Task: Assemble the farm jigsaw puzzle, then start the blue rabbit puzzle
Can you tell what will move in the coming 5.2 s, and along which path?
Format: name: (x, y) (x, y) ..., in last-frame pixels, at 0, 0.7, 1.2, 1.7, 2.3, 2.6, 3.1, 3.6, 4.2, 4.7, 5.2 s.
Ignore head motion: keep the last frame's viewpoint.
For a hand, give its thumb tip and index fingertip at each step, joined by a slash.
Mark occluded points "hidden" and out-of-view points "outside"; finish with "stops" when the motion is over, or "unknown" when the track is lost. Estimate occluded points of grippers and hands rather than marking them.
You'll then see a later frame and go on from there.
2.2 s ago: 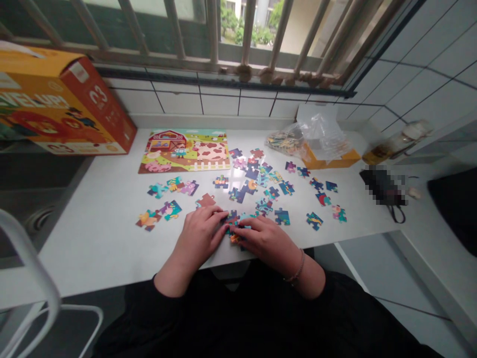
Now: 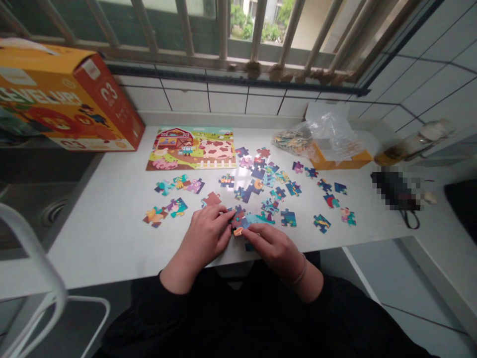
right hand: (252, 239)/(240, 232) (375, 179)/(370, 173) unknown

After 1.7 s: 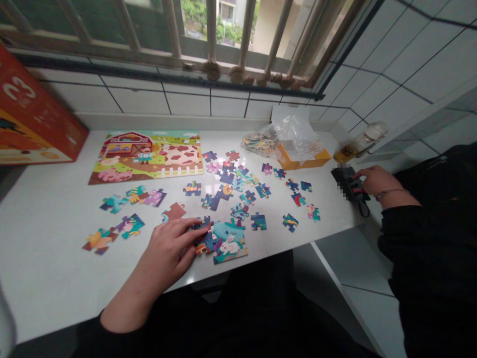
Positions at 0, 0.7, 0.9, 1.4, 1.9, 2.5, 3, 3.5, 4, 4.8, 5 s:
blue and red-brown puzzle piece: (206, 224) (207, 224) (207, 225) (207, 223) (207, 223) (207, 223) (205, 224) (203, 227) (196, 230) (186, 231) (189, 233)
left hand: (192, 243)/(209, 230) (191, 242)/(208, 231) (191, 242)/(208, 231) (192, 241)/(208, 230) (192, 242)/(208, 230) (193, 241)/(208, 229) (195, 238)/(201, 224) (196, 238)/(200, 225) (190, 234)/(191, 228) (184, 232)/(180, 224) (187, 234)/(183, 227)

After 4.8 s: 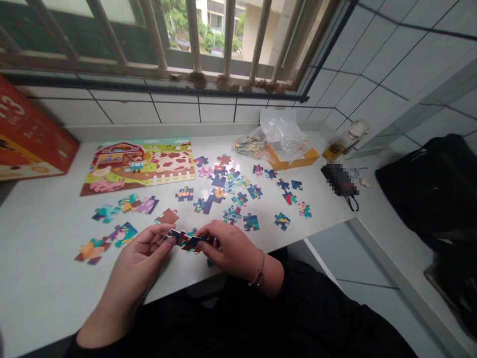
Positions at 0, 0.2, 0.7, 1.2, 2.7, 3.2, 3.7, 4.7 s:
blue and red-brown puzzle piece: (177, 237) (180, 239) (173, 251) (177, 249) (157, 255) (152, 253) (157, 249) (151, 254)
blue, red and orange puzzle piece: (194, 244) (200, 244) (206, 248) (211, 240) (278, 214) (301, 208) (291, 208) (270, 210)
orange and brown puzzle piece: (92, 251) (92, 251) (92, 251) (92, 251) (92, 251) (92, 251) (92, 251) (85, 257)
left hand: (175, 238)/(172, 230) (178, 239)/(175, 233) (184, 248)/(179, 246) (190, 248)/(191, 235) (161, 252)/(167, 243) (155, 250)/(161, 243) (159, 247)/(163, 241) (99, 258)/(83, 254)
right hand: (197, 248)/(194, 244) (198, 251)/(198, 248) (202, 253)/(202, 252) (209, 241)/(212, 232) (274, 213)/(278, 208) (300, 204)/(304, 203) unknown

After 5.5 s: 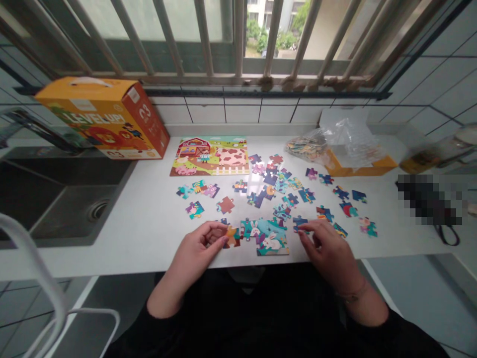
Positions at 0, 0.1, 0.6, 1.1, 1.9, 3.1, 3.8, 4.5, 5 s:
orange and brown puzzle piece: (232, 237) (249, 246) (277, 250) (293, 241) (385, 222) (381, 222) stops
red, teal and navy corner puzzle piece: (349, 210) (349, 210) (349, 210) (349, 210) (349, 210) (266, 232) (230, 223) (233, 224) (228, 222)
purple puzzle piece with red tab: (256, 159) (256, 159) (256, 159) (256, 159) (256, 159) (256, 159) (253, 159) (275, 158) (276, 161)
left hand: (229, 237)/(226, 231) (246, 246)/(243, 240) (244, 238)/(246, 231) (201, 223)/(203, 221) (246, 241)/(261, 233) (264, 241)/(266, 220) (233, 231)/(232, 212) (238, 233)/(238, 220) (228, 224)/(227, 212)
right hand: (301, 234)/(300, 230) (285, 252)/(283, 238) (278, 262)/(274, 251) (294, 250)/(291, 241) (372, 218)/(375, 215) (266, 231)/(272, 234) (249, 162)/(257, 156) (274, 170)/(277, 168) (275, 169)/(281, 167)

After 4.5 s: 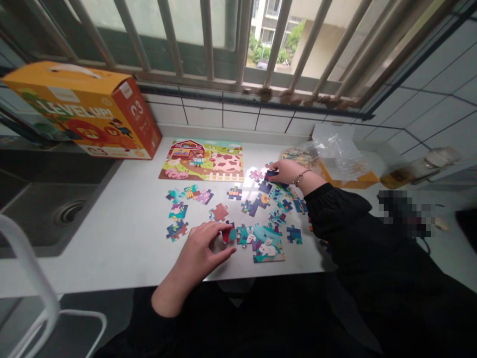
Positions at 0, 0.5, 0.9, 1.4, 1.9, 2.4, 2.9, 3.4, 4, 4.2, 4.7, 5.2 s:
red, teal and navy corner puzzle piece: (229, 236) (225, 233) (236, 236) (209, 257) (205, 263) (209, 264) stops
purple puzzle piece with red tab: (271, 167) (271, 170) (255, 198) (218, 230) (216, 232) (212, 222) (210, 214) (206, 229) (210, 225) stops
navy and red puzzle piece: (271, 176) (269, 177) (251, 203) (214, 236) (209, 243) (211, 242) (211, 243) (210, 247) (211, 246) stops
left hand: (232, 244)/(232, 229) (223, 235)/(222, 222) (240, 233)/(237, 231) (207, 254)/(196, 245) (207, 268)/(209, 255) (210, 267)/(216, 250) (211, 273)/(217, 252) (211, 274)/(217, 254) (210, 270)/(216, 252) (210, 270)/(216, 253) (212, 270)/(213, 257) (213, 270)/(215, 254)
right hand: (270, 179)/(272, 177) (270, 178)/(277, 176) (246, 204)/(259, 199) (209, 241)/(222, 233) (221, 235)/(216, 235) (220, 218)/(225, 230) (220, 214)/(223, 223) (216, 231)/(218, 232) (215, 244)/(214, 241) (216, 243)/(213, 238) (250, 199)/(247, 200) (218, 233)/(216, 226)

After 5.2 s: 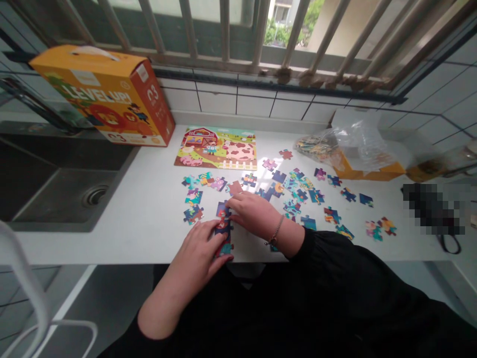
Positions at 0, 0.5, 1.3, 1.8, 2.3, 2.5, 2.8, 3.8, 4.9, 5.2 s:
dark blue corner puzzle piece: (279, 177) (279, 177) (279, 177) (279, 176) (238, 185) (219, 194) (222, 199) (221, 199) (223, 203) (226, 201)
left hand: (226, 252)/(229, 237) (226, 253)/(229, 238) (225, 254)/(228, 239) (234, 250)/(232, 219) (235, 250)/(232, 219) (235, 250)/(232, 219) (235, 250)/(232, 219) (236, 252)/(233, 218) (229, 263)/(231, 228) (228, 262)/(231, 227)
right hand: (231, 218)/(229, 211) (232, 219)/(224, 215) (233, 227)/(223, 219) (278, 179)/(276, 168) (242, 181)/(241, 181) (225, 194)/(218, 185) (226, 197)/(227, 191) (222, 205)/(221, 200) (234, 196)/(230, 194) (278, 213)/(275, 213)

